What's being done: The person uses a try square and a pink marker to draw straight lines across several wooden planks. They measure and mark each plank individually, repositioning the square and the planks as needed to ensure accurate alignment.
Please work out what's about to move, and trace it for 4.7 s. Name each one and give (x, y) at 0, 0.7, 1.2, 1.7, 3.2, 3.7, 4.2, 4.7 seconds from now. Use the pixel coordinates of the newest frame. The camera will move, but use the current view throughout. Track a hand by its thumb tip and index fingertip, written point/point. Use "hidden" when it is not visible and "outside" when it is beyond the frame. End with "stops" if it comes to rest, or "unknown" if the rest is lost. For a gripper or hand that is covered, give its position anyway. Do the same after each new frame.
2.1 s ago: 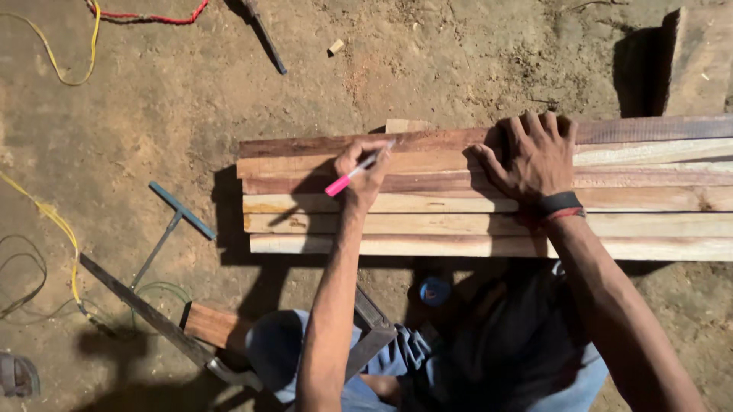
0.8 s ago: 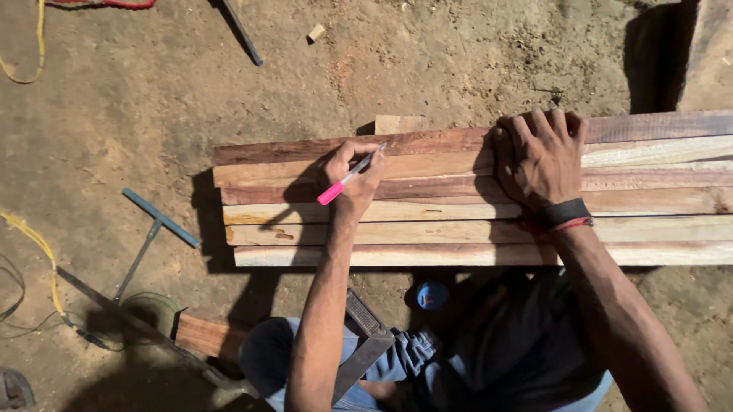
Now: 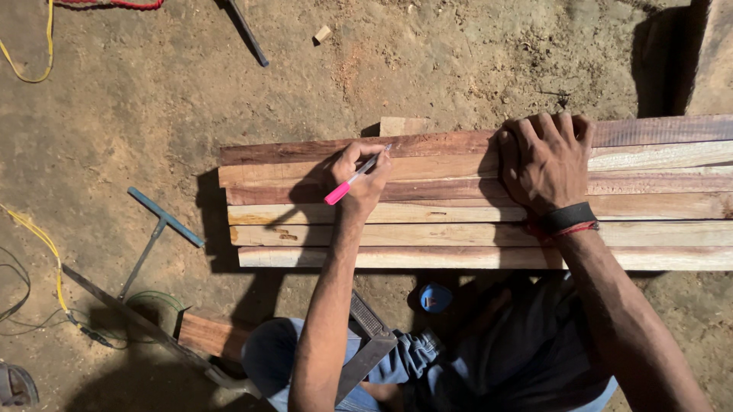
pink marker pen: (356, 175) (358, 176) (358, 179) (359, 179) (365, 190) (371, 191) (356, 219) (371, 204)
left hand: (385, 155)/(380, 151) (386, 155)/(383, 152) (386, 157)/(383, 153) (389, 157)/(386, 154) (394, 164)/(389, 159) (397, 167)/(393, 163) (381, 193)/(377, 188) (397, 178)/(392, 174)
right hand: (510, 139)/(521, 128) (508, 141)/(522, 129) (508, 146)/(521, 134) (510, 160)/(519, 125) (511, 165)/(523, 130) (509, 157)/(524, 132) (512, 142)/(525, 130) (513, 164)/(523, 125)

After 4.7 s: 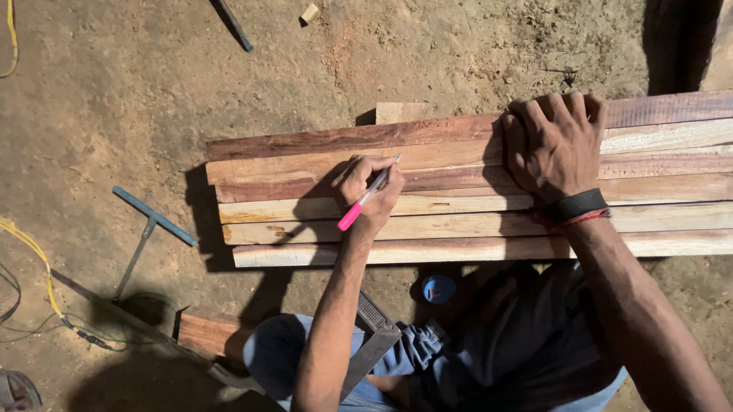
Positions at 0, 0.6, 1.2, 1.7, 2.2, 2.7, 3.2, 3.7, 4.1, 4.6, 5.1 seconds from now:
pink marker pen: (369, 195) (366, 198) (370, 196) (370, 196) (368, 196) (374, 199) (370, 202) (376, 203) (376, 204) (367, 226) (373, 218)
left hand: (396, 166)/(390, 162) (396, 168)/(391, 164) (399, 168)/(393, 164) (399, 167)/(393, 163) (396, 166)/(390, 163) (401, 169)/(394, 168) (400, 171)/(394, 170) (405, 172)/(399, 173) (404, 174)/(399, 175) (399, 191)/(392, 191) (401, 190)/(394, 187)
right hand: (515, 147)/(525, 106) (512, 142)/(526, 108) (512, 143)/(525, 110) (513, 149)/(528, 110) (513, 138)/(528, 113) (513, 147)/(526, 109) (513, 146)/(526, 111) (510, 129)/(528, 115) (513, 132)/(529, 114) (511, 138)/(526, 108) (513, 149)/(528, 111)

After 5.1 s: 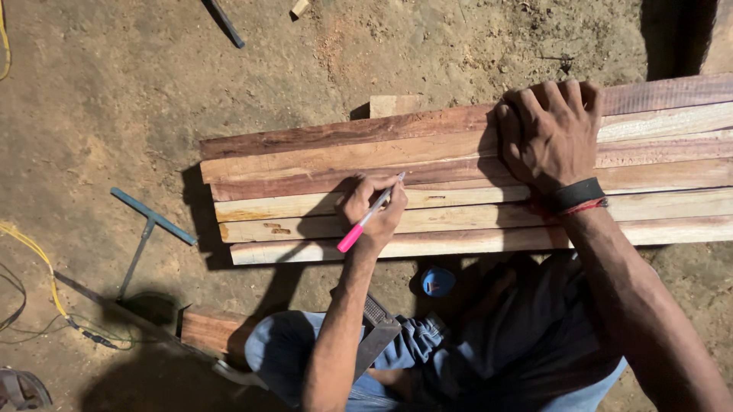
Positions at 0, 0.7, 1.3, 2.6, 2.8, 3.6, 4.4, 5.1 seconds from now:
pink marker pen: (371, 213) (370, 211) (370, 213) (366, 214) (372, 216) (372, 218) (375, 220) (371, 231)
left hand: (398, 184)/(391, 180) (398, 181)/(391, 178) (397, 185)/(390, 183) (398, 184)/(390, 182) (399, 187)/(392, 188) (401, 188)/(394, 186) (405, 189)/(396, 191) (400, 202)/(394, 200)

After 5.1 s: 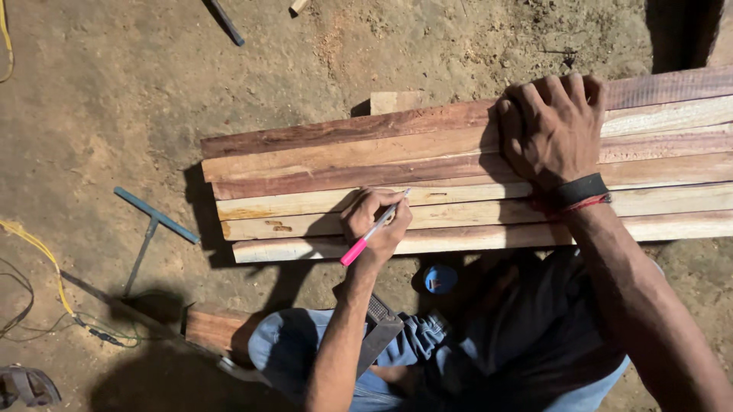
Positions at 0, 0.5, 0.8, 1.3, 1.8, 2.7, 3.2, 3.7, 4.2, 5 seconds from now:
right hand: (515, 136)/(526, 92) (514, 123)/(527, 97) (514, 122)/(529, 97) (513, 123)/(528, 97) (511, 114)/(526, 99) (510, 112)/(526, 100) (512, 110)/(527, 102) (511, 112)/(526, 102) (512, 116)/(526, 102) (510, 129)/(524, 94)

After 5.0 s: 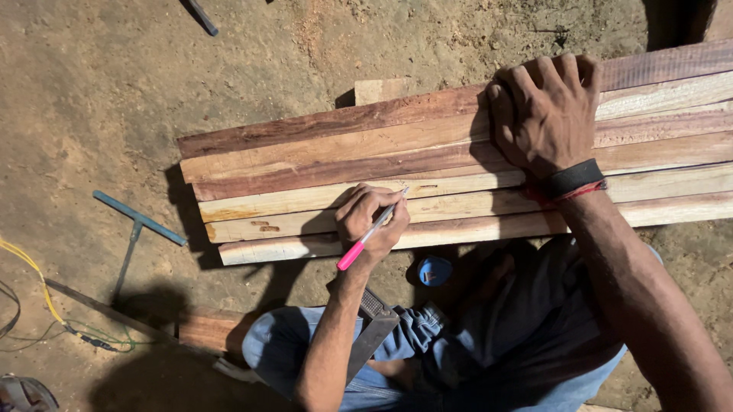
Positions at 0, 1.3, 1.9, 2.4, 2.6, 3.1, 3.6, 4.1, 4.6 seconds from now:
pink marker pen: (372, 230) (376, 256) (374, 253) (376, 255) (373, 257) (376, 254) (377, 256) (377, 257) (376, 262)
left hand: (402, 198)/(393, 201) (401, 220)/(395, 219) (401, 218)/(393, 218) (402, 219)/(394, 220) (401, 222)/(394, 223) (404, 218)/(397, 221) (403, 220)/(397, 221) (402, 221)/(394, 222) (406, 228)/(398, 228)
right hand: (502, 114)/(515, 76) (505, 93)/(516, 84) (506, 99)/(517, 83) stops

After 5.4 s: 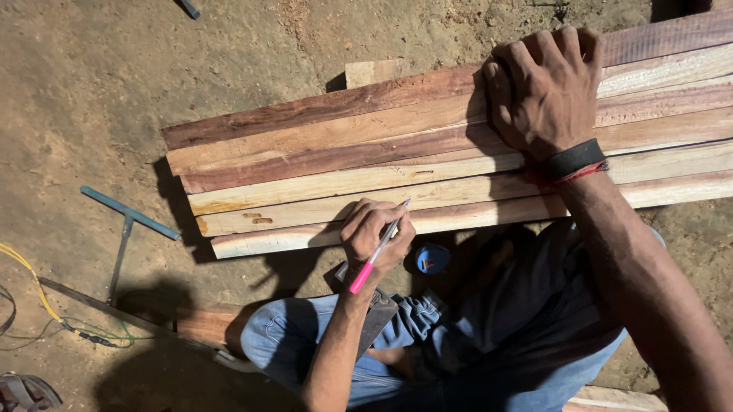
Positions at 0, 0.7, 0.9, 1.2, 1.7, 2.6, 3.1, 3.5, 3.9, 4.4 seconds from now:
pink marker pen: (379, 247) (377, 251) (379, 250) (379, 249) (378, 250) (356, 219) (368, 242) stops
left hand: (405, 210)/(399, 211) (404, 214)/(398, 215) (407, 213)/(401, 213) (407, 212)/(401, 214) (406, 213)/(400, 214) (390, 189)/(382, 187) (402, 213)/(397, 214) stops
right hand: (505, 74)/(517, 62) (504, 75)/(516, 63) (504, 74)/(515, 66) (504, 73)/(518, 63) (505, 74)/(515, 65) (467, 219)/(450, 140) (473, 235)/(450, 149) (473, 238)/(450, 149) (479, 244)/(451, 151) (478, 244)/(450, 150)

